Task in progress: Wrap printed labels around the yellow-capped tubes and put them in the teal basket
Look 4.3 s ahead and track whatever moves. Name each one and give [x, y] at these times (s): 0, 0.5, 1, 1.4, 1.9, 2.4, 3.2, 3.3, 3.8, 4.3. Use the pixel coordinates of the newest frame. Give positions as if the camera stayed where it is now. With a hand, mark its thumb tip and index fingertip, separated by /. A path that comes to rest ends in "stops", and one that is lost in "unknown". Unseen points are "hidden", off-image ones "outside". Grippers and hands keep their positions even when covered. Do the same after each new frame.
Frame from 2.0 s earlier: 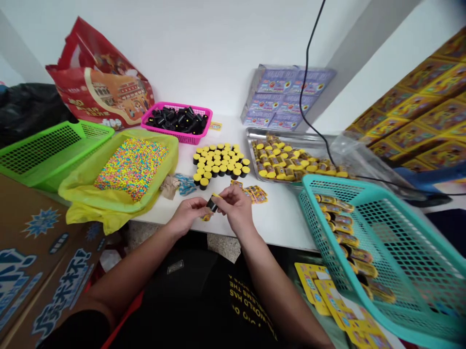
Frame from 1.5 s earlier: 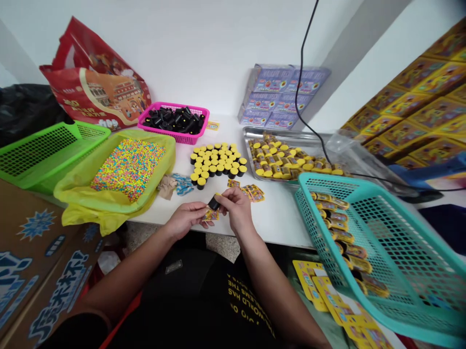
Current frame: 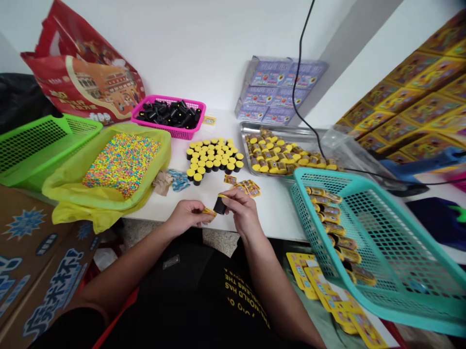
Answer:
printed yellow label sleeve: [209, 211] [210, 213] [209, 218] [210, 219] [209, 218] [210, 219] [211, 218] [211, 220] stops
left hand: [216, 216]/[207, 219] [217, 217]/[213, 218] [214, 208]/[211, 213] [213, 204]/[211, 214] [213, 204]/[211, 214] [212, 205]/[214, 211] [216, 212]/[215, 214] [216, 214]/[213, 214] [214, 207]/[218, 217] [218, 211]/[216, 215]
right hand: [223, 198]/[222, 195] [218, 199]/[219, 198] [217, 199]/[220, 196] [217, 198]/[222, 197] [217, 199]/[223, 199] [217, 202]/[222, 200] [215, 204]/[220, 202] [214, 205]/[220, 203] [218, 200]/[227, 202] [218, 202]/[227, 205]

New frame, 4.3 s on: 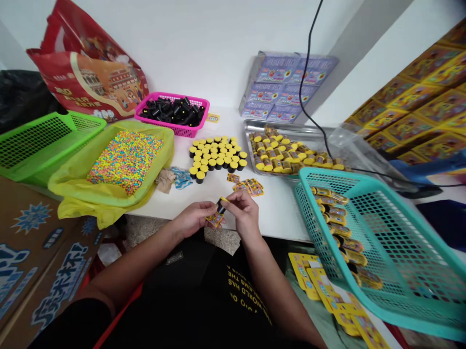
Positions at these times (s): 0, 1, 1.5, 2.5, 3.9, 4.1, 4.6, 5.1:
printed yellow label sleeve: [216, 219] [209, 217] [208, 217] [205, 220] [216, 197] [217, 200] stops
left hand: [220, 209]/[218, 213] [218, 206]/[212, 207] [217, 208]/[211, 210] [217, 202]/[214, 205] [215, 191]/[220, 197] [216, 193]/[222, 199] [216, 193]/[217, 201] [217, 197]/[218, 205]
right hand: [221, 200]/[229, 203] [218, 209]/[221, 201] [219, 213]/[221, 207] [212, 216]/[211, 201] [220, 210]/[220, 197] [220, 211]/[220, 197] [219, 211]/[217, 198] [220, 213]/[214, 204]

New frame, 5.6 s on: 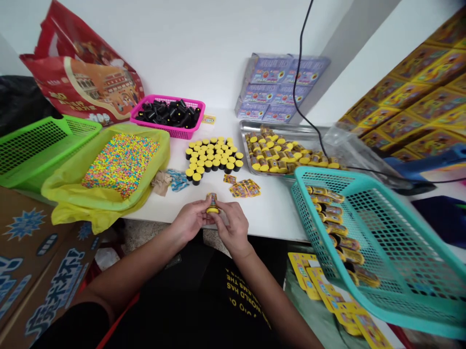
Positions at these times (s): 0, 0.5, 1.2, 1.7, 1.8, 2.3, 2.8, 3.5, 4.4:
black tube with yellow cap: [212, 205] [213, 205] [213, 205] [212, 207] [213, 207] [212, 206] [213, 208] [229, 207] [355, 214]
printed yellow label sleeve: [212, 202] [213, 202] [212, 203] [212, 204] [213, 204] [212, 203] [213, 206] [228, 205] [359, 217]
left hand: [212, 197]/[214, 203] [213, 196]/[214, 202] [213, 198]/[214, 203] [215, 201]/[214, 208] [216, 202]/[216, 209] [214, 198]/[216, 204] [217, 205]/[219, 209] [233, 206]/[234, 211] [244, 213]/[242, 214]
right hand: [215, 213]/[214, 202] [215, 213]/[214, 201] [215, 213]/[216, 201] [216, 214]/[211, 207] [216, 214]/[212, 208] [216, 213]/[214, 203] [218, 215]/[213, 212] [234, 213]/[231, 210] [340, 217]/[344, 212]

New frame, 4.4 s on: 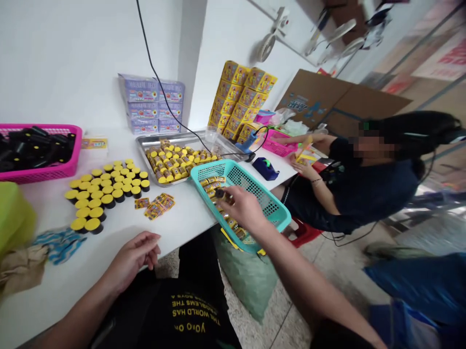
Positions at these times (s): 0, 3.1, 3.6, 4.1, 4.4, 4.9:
left hand: [157, 239]/[159, 239] [159, 253]/[151, 261] [59, 251]/[49, 248] [70, 248]/[61, 256] [128, 225]/[124, 229] [149, 212]/[141, 214]

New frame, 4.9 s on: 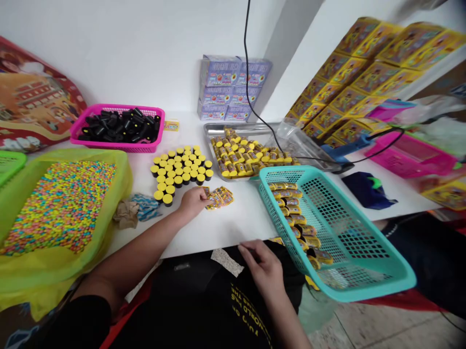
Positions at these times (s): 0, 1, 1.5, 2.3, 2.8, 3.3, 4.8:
black tube with yellow cap: [168, 200] [168, 200] [189, 201] [224, 204] [224, 205] [226, 204] [217, 205]
printed yellow label sleeve: [209, 197] [211, 193] [213, 199] [215, 209] [216, 206] [218, 207] [214, 212]
right hand: [240, 247]/[239, 247] [220, 195]/[221, 199] unknown

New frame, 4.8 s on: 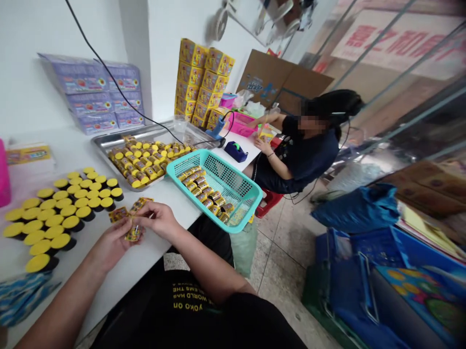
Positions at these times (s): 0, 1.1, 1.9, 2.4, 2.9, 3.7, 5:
black tube with yellow cap: [137, 223] [140, 223] [130, 227] [131, 224] [135, 222] [134, 223] [203, 176]
printed yellow label sleeve: [133, 234] [126, 236] [129, 221] [129, 220] [130, 219] [128, 222] [203, 176]
left hand: [136, 222]/[136, 218] [130, 223]/[132, 223] [126, 219]/[130, 212] [129, 215]/[134, 211] [128, 214]/[134, 216] [129, 216]/[131, 220] [133, 218]/[130, 222]
right hand: [130, 222]/[136, 218] [126, 236]/[129, 225] [122, 235]/[125, 220] [128, 228]/[125, 219] [132, 229]/[128, 218] [132, 230]/[129, 224] [202, 175]/[206, 176]

